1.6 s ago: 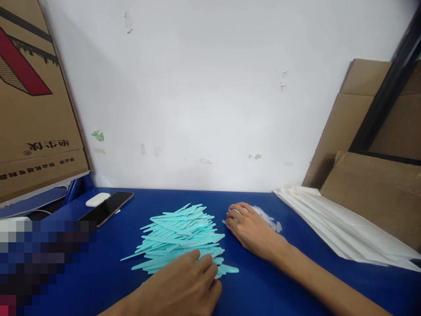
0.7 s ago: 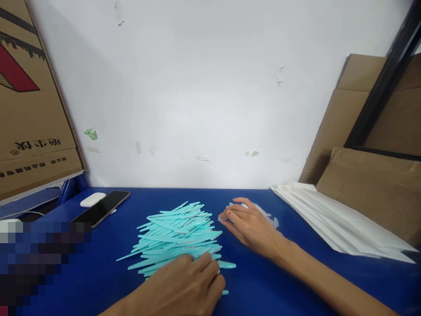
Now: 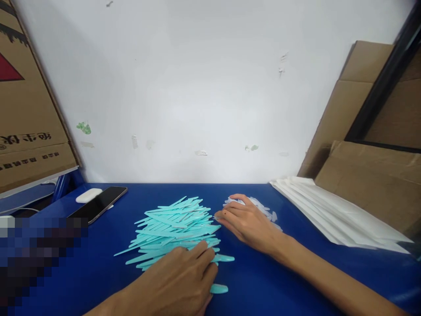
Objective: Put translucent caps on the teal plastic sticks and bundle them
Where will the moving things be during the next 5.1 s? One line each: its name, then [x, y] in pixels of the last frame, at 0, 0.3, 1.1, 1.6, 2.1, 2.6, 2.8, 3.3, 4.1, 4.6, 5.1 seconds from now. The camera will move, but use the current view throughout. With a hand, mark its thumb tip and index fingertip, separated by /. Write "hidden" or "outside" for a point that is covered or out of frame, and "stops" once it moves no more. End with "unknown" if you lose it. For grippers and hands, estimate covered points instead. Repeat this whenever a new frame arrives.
teal plastic stick: [199, 287] [200, 286] [207, 276] [178, 221] [180, 222] [193, 226] [196, 227] [196, 230] [146, 197] hidden hidden
translucent cap: [218, 217] [218, 217] [217, 216] [219, 212] [216, 214] [212, 223] [212, 225] [213, 229] [163, 192] hidden hidden
left hand: [211, 294]/[209, 283] [207, 291]/[210, 279] [214, 278]/[212, 280] [188, 218]/[196, 213] [192, 219]/[198, 217] [202, 231]/[208, 219] [201, 234]/[209, 222] [198, 233]/[211, 224] [148, 196]/[157, 190] [171, 205]/[171, 208] [174, 204]/[173, 210]
right hand: [222, 219]/[219, 221] [222, 219]/[219, 221] [221, 219]/[218, 218] [224, 215]/[219, 214] [222, 218]/[215, 216] [217, 229]/[209, 226] [217, 230]/[209, 228] [217, 231]/[208, 230] [228, 211]/[222, 210] [228, 211]/[223, 210] [227, 212]/[220, 209]

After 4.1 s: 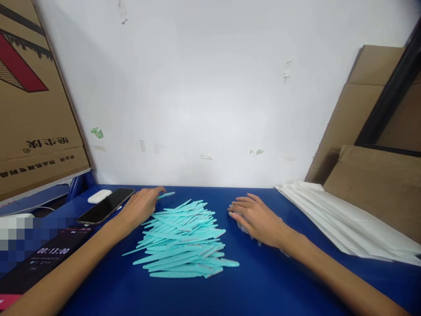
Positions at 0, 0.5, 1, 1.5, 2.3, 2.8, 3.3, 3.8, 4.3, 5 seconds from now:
teal plastic stick: hidden hidden hidden [181, 199] [180, 203] [185, 208] [200, 215] [204, 213] [203, 227] [156, 199]
translucent cap: hidden hidden [226, 213] [221, 215] [227, 223] [224, 221] [228, 215] [226, 215] [221, 228] [172, 195]
left hand: [155, 198]/[164, 193] [177, 208]/[177, 211] [180, 207]/[179, 212] [183, 202]/[186, 199] [189, 208]/[193, 207] [190, 211]/[194, 210] [195, 218]/[201, 217] [198, 220]/[205, 215] [203, 230]/[212, 227] [156, 198]/[157, 202]
right hand: [233, 215]/[227, 214] [233, 215]/[228, 214] [232, 216]/[224, 212] [227, 224]/[216, 217] [233, 224]/[224, 226] [233, 223]/[219, 220] [226, 213]/[233, 211] [223, 215]/[234, 220] [217, 230]/[230, 233] [232, 217]/[228, 207]

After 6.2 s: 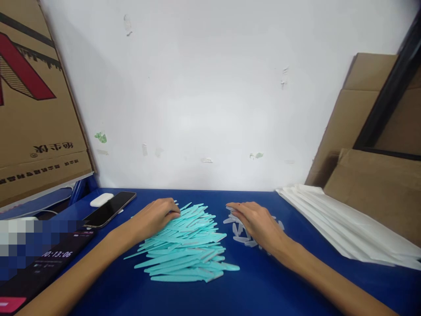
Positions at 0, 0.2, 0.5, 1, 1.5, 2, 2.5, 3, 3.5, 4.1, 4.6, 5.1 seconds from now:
teal plastic stick: hidden hidden [172, 215] [195, 215] [201, 215] [203, 215] [202, 225] [158, 204] hidden hidden hidden hidden
translucent cap: [230, 207] [229, 208] [227, 211] [225, 210] [224, 213] [224, 214] [220, 225] [175, 199] hidden hidden hidden hidden
teal plastic stick: hidden hidden hidden hidden hidden hidden hidden hidden hidden [170, 212] [190, 201] [196, 202]
translucent cap: hidden hidden hidden hidden hidden hidden hidden hidden hidden hidden [226, 216] [231, 200]
left hand: [181, 212]/[181, 219] [186, 216]/[184, 217] [182, 216]/[179, 222] [196, 220]/[202, 217] [197, 220]/[204, 216] [197, 220]/[206, 214] [204, 230]/[215, 218] [162, 200]/[162, 204] [173, 210]/[176, 215] [172, 207]/[176, 210] [167, 201]/[180, 202] [172, 203]/[185, 204]
right hand: [235, 212]/[227, 207] [233, 213]/[226, 208] [231, 215]/[225, 212] [229, 211]/[225, 209] [227, 215]/[225, 213] [227, 214]/[224, 213] [220, 228]/[218, 225] [234, 216]/[229, 213] [238, 220]/[233, 227] [238, 222]/[230, 224] [234, 218]/[225, 218] [237, 209]/[227, 196]

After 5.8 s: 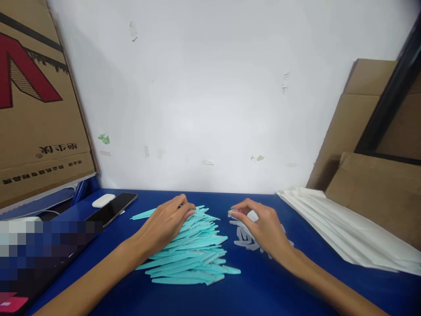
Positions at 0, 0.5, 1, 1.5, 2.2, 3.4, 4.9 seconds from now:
teal plastic stick: [194, 213] [204, 209] [208, 208] [208, 217] [177, 196] hidden [156, 214]
translucent cap: [232, 213] [233, 209] [233, 208] [228, 216] [195, 193] hidden hidden
teal plastic stick: hidden hidden hidden hidden hidden [169, 215] [200, 211]
left hand: [192, 212]/[194, 210] [191, 210]/[191, 214] [192, 210]/[189, 218] [198, 220]/[199, 223] [167, 201]/[175, 202] [174, 211]/[176, 215] [193, 215]/[202, 212]
right hand: [232, 212]/[233, 213] [237, 204]/[245, 215] [238, 204]/[245, 215] [231, 215]/[238, 223] [233, 214]/[227, 212] [236, 219]/[233, 226] [233, 216]/[229, 213]

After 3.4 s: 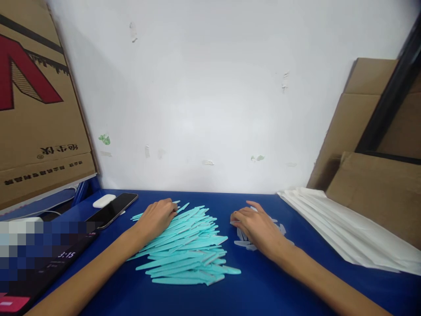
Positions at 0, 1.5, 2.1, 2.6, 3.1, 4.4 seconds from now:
teal plastic stick: [170, 215] [200, 211] [203, 217] [159, 207] hidden [165, 216]
translucent cap: hidden [227, 212] [222, 217] [175, 202] hidden [183, 209]
teal plastic stick: hidden hidden hidden hidden [169, 216] [199, 226]
translucent cap: hidden hidden hidden hidden [234, 224] [218, 228]
left hand: [174, 212]/[176, 215] [193, 215]/[202, 212] [190, 216]/[207, 213] [168, 205]/[171, 208] [172, 215]/[173, 223] [202, 231]/[212, 227]
right hand: [236, 219]/[233, 226] [233, 216]/[229, 213] [229, 224]/[222, 214] [237, 218]/[229, 213] [236, 223]/[235, 228] [226, 231]/[217, 225]

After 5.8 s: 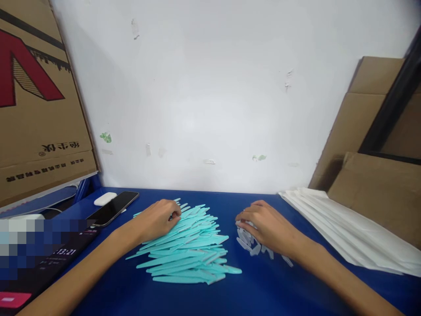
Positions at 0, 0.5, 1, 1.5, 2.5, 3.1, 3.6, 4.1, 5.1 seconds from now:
teal plastic stick: hidden [177, 210] [183, 208] [189, 216] [193, 208] [165, 211] stops
translucent cap: hidden hidden [237, 225] [231, 218] [212, 207] [184, 205] stops
teal plastic stick: hidden hidden hidden hidden hidden hidden [176, 215] [177, 214] [201, 224]
translucent cap: hidden hidden hidden hidden hidden hidden [236, 223] [236, 221] [222, 226]
right hand: [240, 221]/[235, 223] [246, 228]/[237, 227] [239, 224]/[237, 228] [234, 221]/[228, 218] [233, 227]/[220, 217] [235, 224]/[224, 219] [240, 223]/[236, 225] [247, 221]/[236, 224] [230, 229]/[220, 224]

